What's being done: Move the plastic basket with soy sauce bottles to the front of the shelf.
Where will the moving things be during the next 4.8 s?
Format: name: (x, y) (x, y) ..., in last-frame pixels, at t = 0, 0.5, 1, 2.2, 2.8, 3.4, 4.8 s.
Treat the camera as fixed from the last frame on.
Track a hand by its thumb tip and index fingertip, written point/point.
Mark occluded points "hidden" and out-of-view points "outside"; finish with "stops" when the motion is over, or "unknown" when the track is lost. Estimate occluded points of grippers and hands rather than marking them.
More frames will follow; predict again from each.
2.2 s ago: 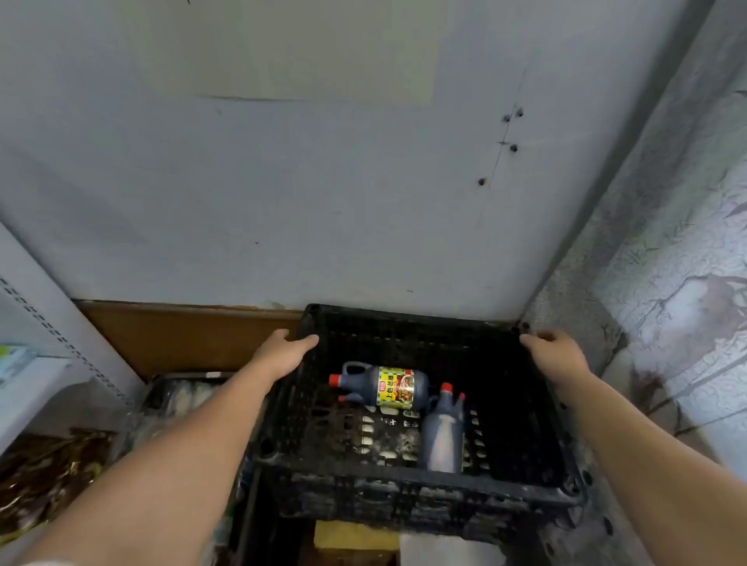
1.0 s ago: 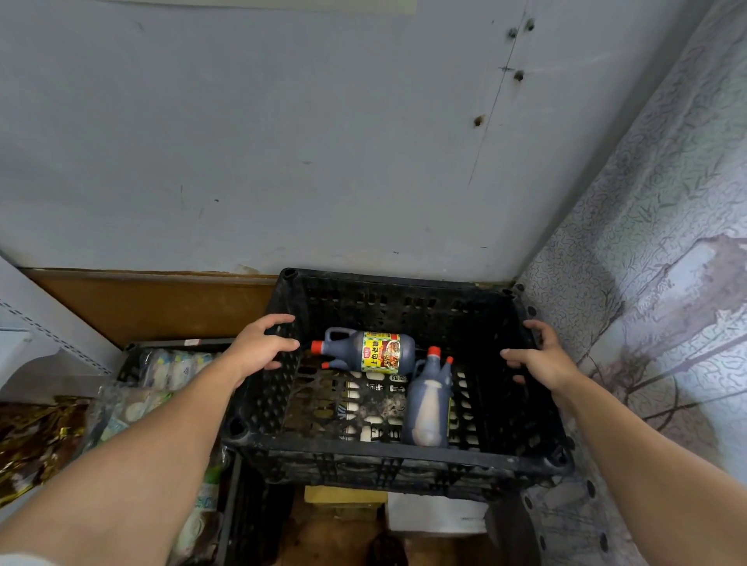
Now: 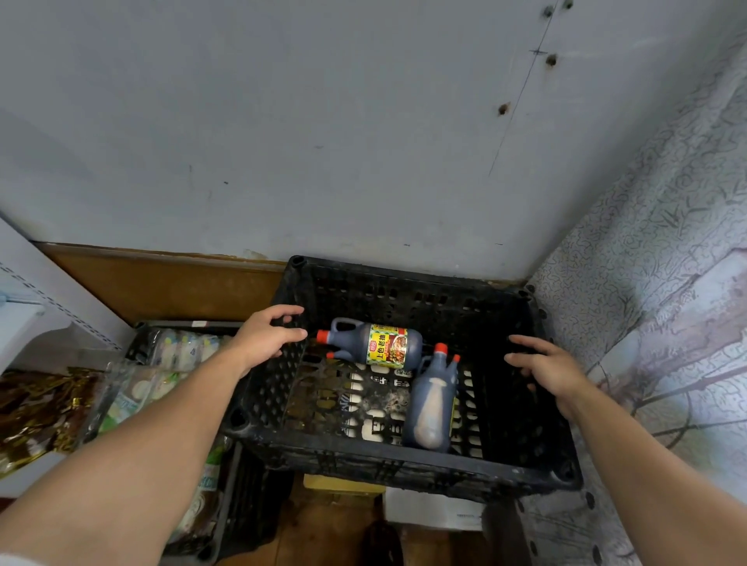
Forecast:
black plastic basket: (403, 383) (393, 413) (305, 491) outside hidden hidden hidden
left hand: (306, 328)/(307, 305) (279, 361)/(273, 340) (134, 452)/(130, 429) unknown
right hand: (505, 357)/(507, 336) (497, 370)/(501, 346) (430, 395)/(432, 366) outside unknown

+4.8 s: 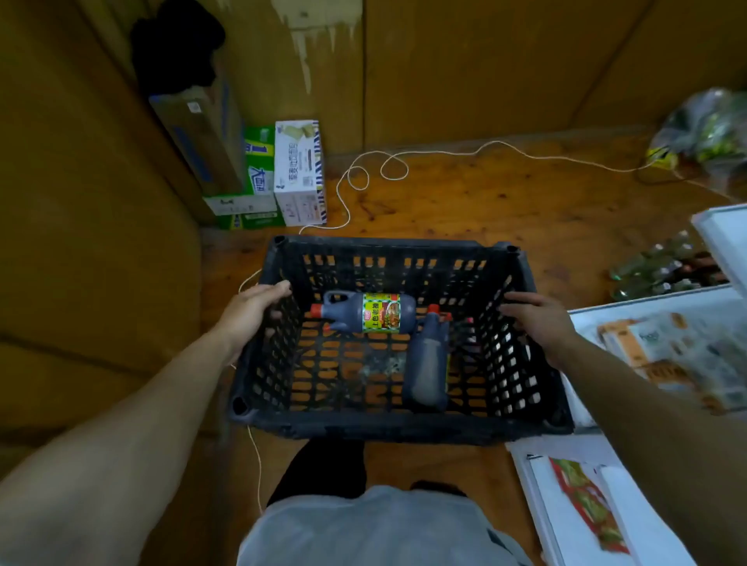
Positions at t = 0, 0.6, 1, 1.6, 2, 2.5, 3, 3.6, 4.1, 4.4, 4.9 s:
black plastic basket: (397, 343) (419, 181) (462, 123) (538, 96) (601, 108) (648, 124) (624, 176) (585, 233) (578, 267) (577, 274) (573, 275)
left hand: (286, 282)/(293, 294) (356, 102)/(357, 117) (421, 49)/(420, 58) (535, 26)/(534, 32) (622, 38)/(621, 42) (697, 74)/(694, 78) (693, 144)/(685, 150) (654, 228)/(644, 226) (642, 261)/(631, 257) (642, 269)/(630, 263) (634, 268)/(623, 268)
right hand: (498, 305)/(500, 296) (502, 163)/(505, 162) (536, 113)/(542, 114) (600, 104)/(610, 111) (654, 128)/(662, 141) (676, 142)/(681, 156) (622, 198)/(622, 212) (563, 245)/(558, 256) (552, 276)/(553, 283) (548, 281)/(550, 288) (549, 280)/(543, 289)

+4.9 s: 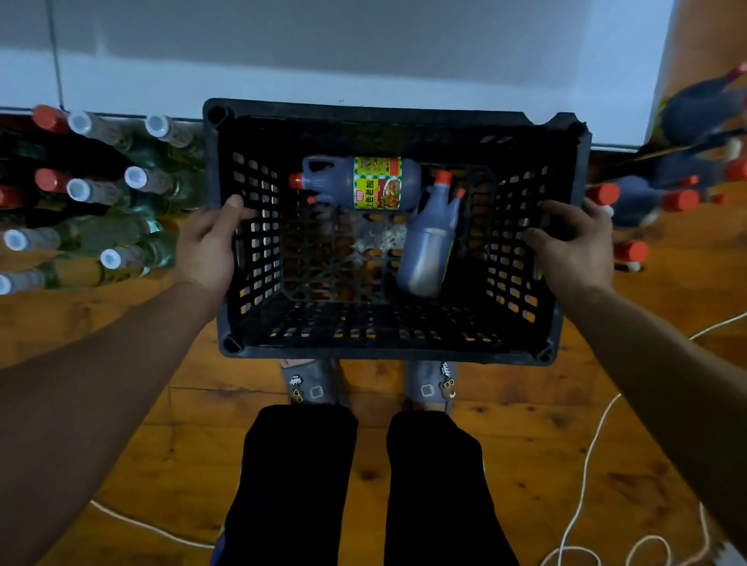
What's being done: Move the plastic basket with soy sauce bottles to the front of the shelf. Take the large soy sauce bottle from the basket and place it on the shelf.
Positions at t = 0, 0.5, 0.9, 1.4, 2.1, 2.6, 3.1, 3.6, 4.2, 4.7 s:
black plastic basket: (392, 236) (402, 193) stops
large red-capped soy sauce bottle: (365, 183) (365, 183) (366, 182) (333, 232) hidden hidden hidden hidden hidden hidden
large red-capped soy sauce bottle: (428, 240) (428, 240) (429, 235) (458, 272) hidden hidden hidden hidden hidden hidden
left hand: (238, 197)/(257, 214) (356, 215)/(343, 214) (384, 162)/(390, 186) (363, 228)/(333, 233) unknown
right hand: (528, 223)/(541, 202) (443, 253)/(468, 234) (403, 239)/(428, 242) (426, 273)/(461, 265) unknown

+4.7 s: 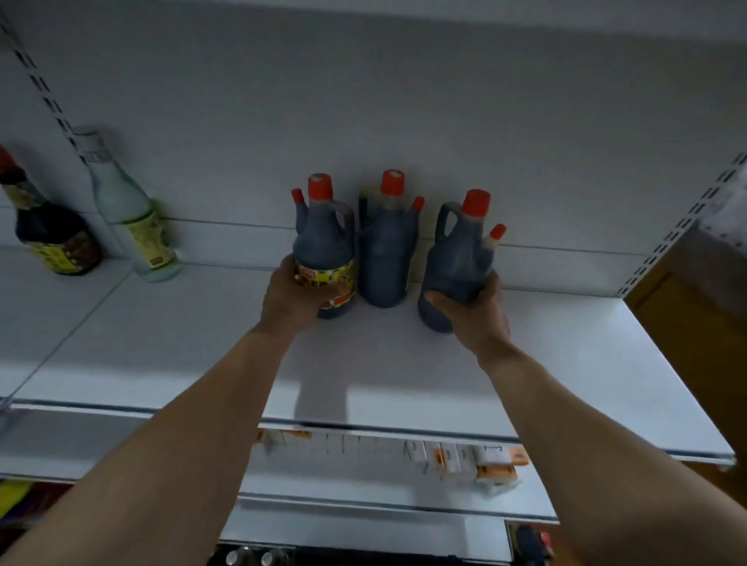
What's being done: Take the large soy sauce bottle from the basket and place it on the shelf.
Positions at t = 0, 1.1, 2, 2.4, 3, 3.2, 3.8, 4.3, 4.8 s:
large red-capped soy sauce bottle: (458, 267) (448, 247) (444, 255) stops
left hand: (346, 290)/(316, 260) (349, 276)/(310, 250) (443, 407)/(411, 383) outside/(464, 545) outside outside outside outside outside
right hand: (428, 293)/(474, 263) (421, 274)/(470, 244) (496, 357)/(530, 315) (575, 535)/(588, 464) outside/(638, 519) outside/(636, 536) outside outside outside

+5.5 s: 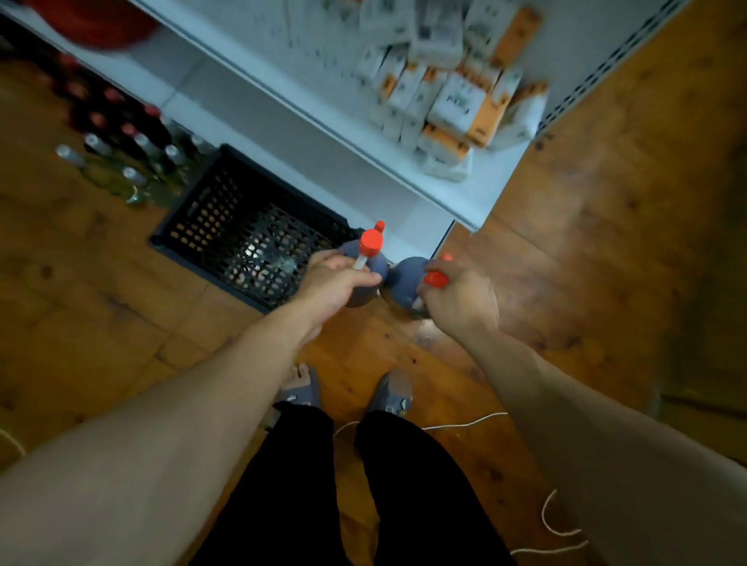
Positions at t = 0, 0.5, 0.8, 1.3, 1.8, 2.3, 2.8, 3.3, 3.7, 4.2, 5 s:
large red-capped soy sauce bottle: (362, 266) (283, 45) hidden hidden hidden hidden hidden hidden hidden hidden hidden
large red-capped soy sauce bottle: (411, 284) (449, 115) outside outside outside outside outside outside outside outside outside
left hand: (380, 275)/(375, 273) outside unknown
right hand: (428, 284)/(422, 270) outside unknown

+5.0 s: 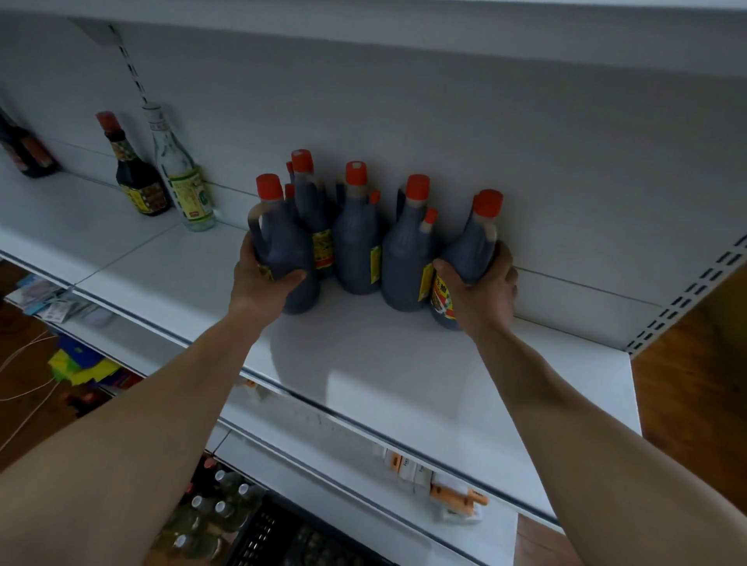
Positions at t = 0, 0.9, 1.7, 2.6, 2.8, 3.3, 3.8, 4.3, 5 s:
large red-capped soy sauce bottle: (284, 250) (281, 283) hidden hidden hidden hidden hidden hidden hidden
left hand: (301, 270)/(258, 232) (392, 460)/(370, 431) outside outside outside outside outside outside outside
right hand: (437, 263)/(498, 244) (464, 359)/(501, 323) outside outside outside outside outside outside outside

